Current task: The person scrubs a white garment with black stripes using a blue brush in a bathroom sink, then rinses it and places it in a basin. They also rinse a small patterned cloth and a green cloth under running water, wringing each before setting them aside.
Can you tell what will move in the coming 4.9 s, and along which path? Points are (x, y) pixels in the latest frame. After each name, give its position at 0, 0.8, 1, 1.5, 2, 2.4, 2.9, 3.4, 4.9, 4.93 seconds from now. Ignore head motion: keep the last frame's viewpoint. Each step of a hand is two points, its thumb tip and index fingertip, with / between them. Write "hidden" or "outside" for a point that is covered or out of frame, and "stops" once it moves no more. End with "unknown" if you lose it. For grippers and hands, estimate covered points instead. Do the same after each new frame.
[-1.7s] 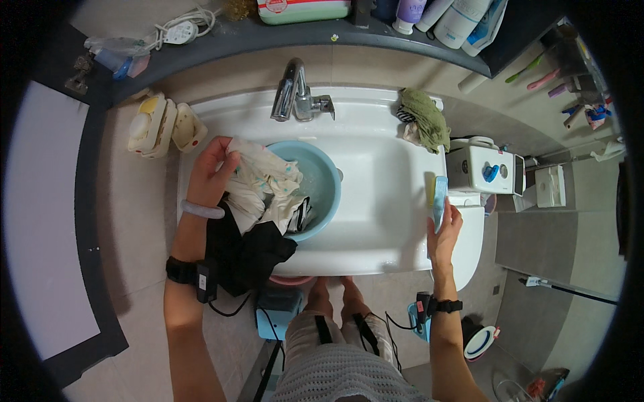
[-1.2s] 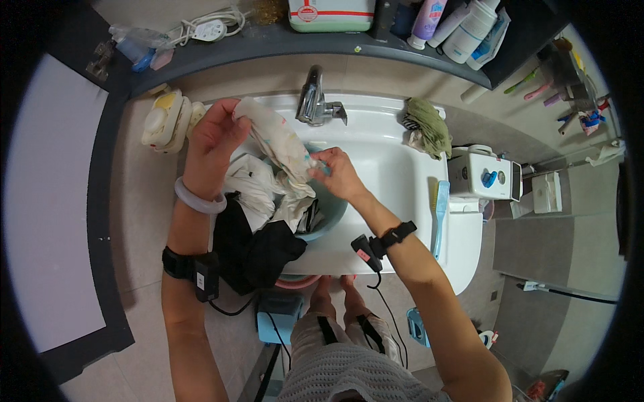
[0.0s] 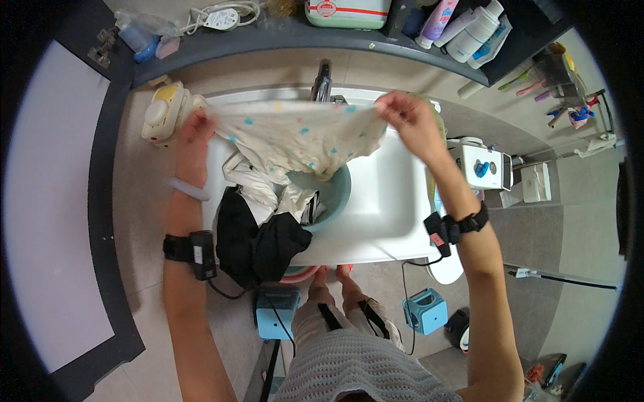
small patterned cloth: (300, 139) (308, 136) (316, 124) (303, 94) (299, 137) (302, 147) (338, 184) stops
left hand: (215, 123)/(215, 118) (280, 173)/(280, 172) (305, 169)/(303, 166) (264, 95)/(262, 87) (276, 183)/(279, 174) (295, 193)/(289, 189) (303, 162)/(305, 154) (294, 122)/(310, 124) (299, 111)/(316, 120) (297, 111)/(315, 121)
right hand: (376, 113)/(376, 112) (337, 175)/(335, 172) (336, 166)/(337, 163) (363, 91)/(365, 85) (322, 181)/(319, 176) (337, 199)/(334, 192) (356, 177)/(353, 158) (339, 133)/(343, 111) (308, 110)/(298, 129) (307, 110)/(296, 128)

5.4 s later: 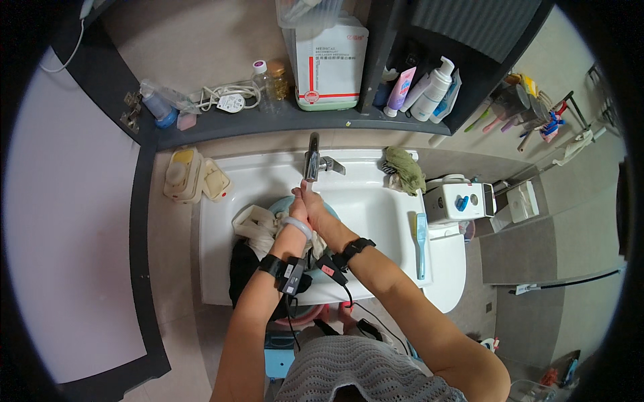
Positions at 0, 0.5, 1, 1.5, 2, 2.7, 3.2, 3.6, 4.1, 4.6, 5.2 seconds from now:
black and white garment: (252, 251) (252, 251) (252, 251) (252, 251) (252, 251) (252, 251) (252, 251) (252, 251) (252, 251) (252, 251) (270, 268)
left hand: (292, 184)/(307, 190) (291, 184)/(305, 188) (300, 189)/(309, 183) (306, 190)/(314, 187) (306, 200)/(308, 200) (295, 196)/(305, 193) (296, 193)/(316, 195) (297, 196)/(314, 203) (272, 215)/(278, 220) (272, 237)/(264, 231) (275, 297)/(248, 255)
right hand: (298, 181)/(294, 195) (293, 182)/(289, 195) (308, 182)/(304, 179) (305, 198)/(294, 197) (307, 201)/(294, 205) (312, 184)/(299, 185) (299, 191)/(291, 196) (308, 212)/(308, 205) (326, 186)/(336, 178) (348, 256)/(355, 246) (326, 258)/(332, 256)

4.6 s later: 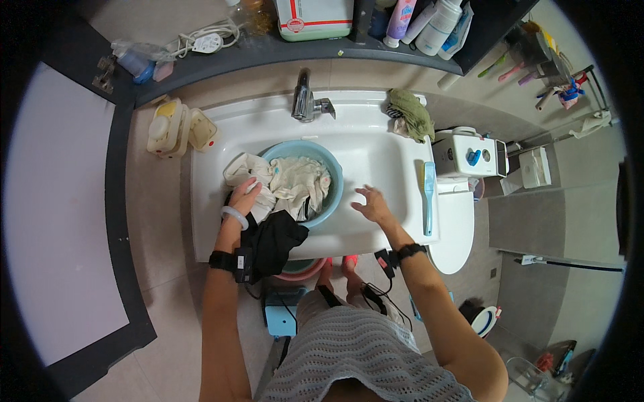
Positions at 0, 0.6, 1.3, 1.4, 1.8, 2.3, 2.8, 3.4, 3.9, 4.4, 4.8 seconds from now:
black and white garment: (265, 218) (259, 219) (246, 212) (244, 213) (240, 199) (269, 179) (453, 214) (521, 315) (526, 301) (506, 285) (484, 279)
light blue basin: (300, 185) (299, 187) (298, 184) (297, 185) (311, 188) (353, 193) (456, 246) (500, 340) (510, 330) (496, 308) (479, 298)
left hand: (260, 183)/(253, 177) (264, 251)/(236, 205) (238, 225)/(233, 214) (234, 225)/(230, 214) (210, 222)/(208, 207) (216, 196)/(221, 173) (473, 250)/(493, 230) (539, 335)/(547, 331) (543, 306)/(548, 307) (521, 288)/(525, 290) (497, 285)/(501, 287)
right hand: (346, 205)/(354, 194) (321, 206)/(330, 205) (318, 207)/(319, 207) (319, 208)/(319, 208) (330, 214)/(331, 215) (369, 228)/(369, 228) (446, 282)/(446, 276) (487, 358)/(487, 354) (500, 343)/(499, 341) (489, 318)/(487, 318) (473, 308)/(472, 308)

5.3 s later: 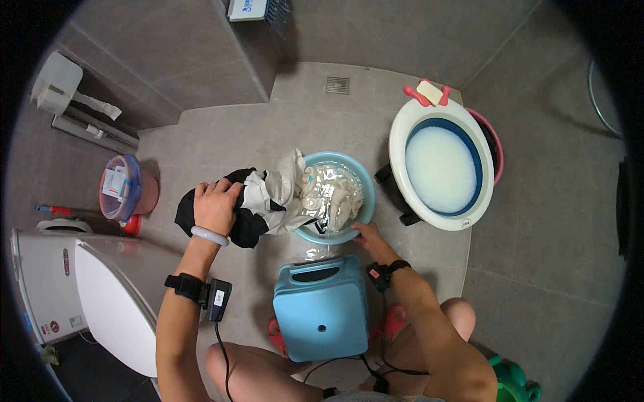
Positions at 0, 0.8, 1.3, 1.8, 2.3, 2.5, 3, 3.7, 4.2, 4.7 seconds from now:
black and white garment: (256, 203) (280, 199) (280, 200) (275, 204) stops
left hand: (230, 200)/(240, 187) (265, 219)/(259, 189) (270, 211)/(264, 187) (327, 236)/(314, 228) (351, 194)/(348, 180) (399, 176)/(384, 162) (410, 170)/(409, 173) unknown
right hand: (350, 223)/(352, 219) (461, 239)/(460, 233) (462, 223)/(462, 220) (458, 232)/(461, 228) (488, 205)/(484, 206) (498, 193)/(489, 193) (497, 205)/(489, 203) unknown

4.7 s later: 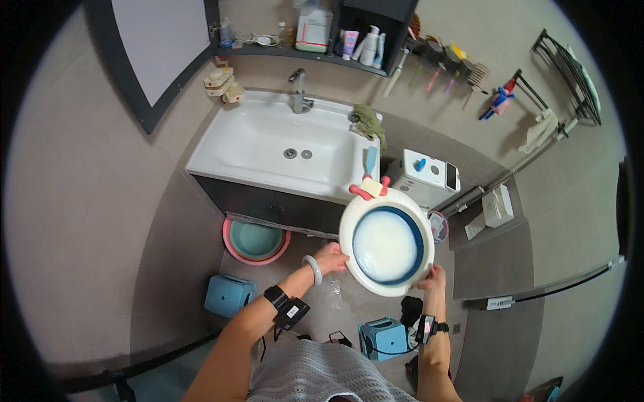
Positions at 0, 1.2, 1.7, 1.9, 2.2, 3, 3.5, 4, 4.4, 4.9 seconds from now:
white and blue basin with pink crown: (386, 242) (279, 126) (276, 127) (274, 128) (270, 126) stops
pale yellow soap bar: (371, 187) (371, 187) (371, 187) (371, 187) (371, 187) (371, 187) (251, 114) (251, 111) (230, 83) (232, 87)
left hand: (348, 254)/(351, 253) (258, 132)/(259, 137) (255, 137)/(255, 142) (252, 136)/(252, 141) (248, 133)/(248, 139) (245, 120)/(241, 118) (250, 105)/(252, 97) (249, 97)/(248, 95) (230, 68)/(234, 72) (245, 119)/(241, 121)
right hand: (432, 262)/(426, 256) (314, 114)/(311, 117) (309, 117)/(307, 121) (307, 118)/(305, 122) (300, 118)/(300, 121) (296, 120)/(298, 123) (309, 117)/(310, 121) (300, 116)/(299, 121) (292, 115)/(290, 119) (297, 122)/(307, 128)

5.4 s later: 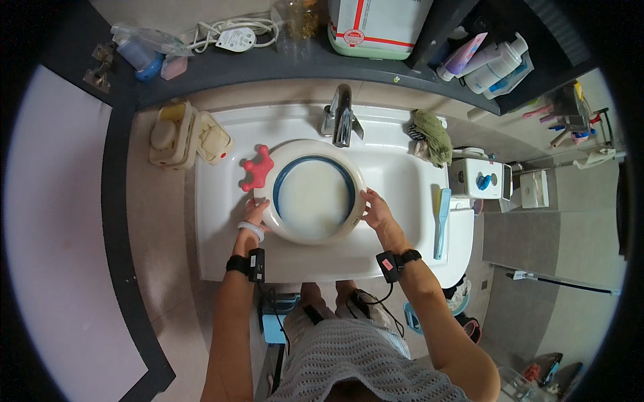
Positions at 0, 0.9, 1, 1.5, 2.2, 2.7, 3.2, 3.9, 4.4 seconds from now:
white and blue basin with pink crown: (312, 193) (308, 190) (308, 187) (298, 181) (309, 183) (325, 206) (323, 215) (341, 209) (341, 209)
left hand: (269, 200)/(259, 196) (258, 200)/(250, 197) (256, 198)/(248, 196) (247, 197)/(234, 189) (252, 196)/(239, 189) (279, 217)/(262, 207) (278, 225)/(275, 221) (331, 151)/(342, 150) (338, 149)/(344, 147)
right hand: (361, 191)/(360, 186) (370, 186)/(363, 183) (372, 185)/(365, 181) (374, 183)/(366, 179) (380, 185)/(371, 183) (374, 187)/(374, 186) (363, 188)/(368, 182) (364, 132)/(369, 138) (367, 131)/(369, 135)

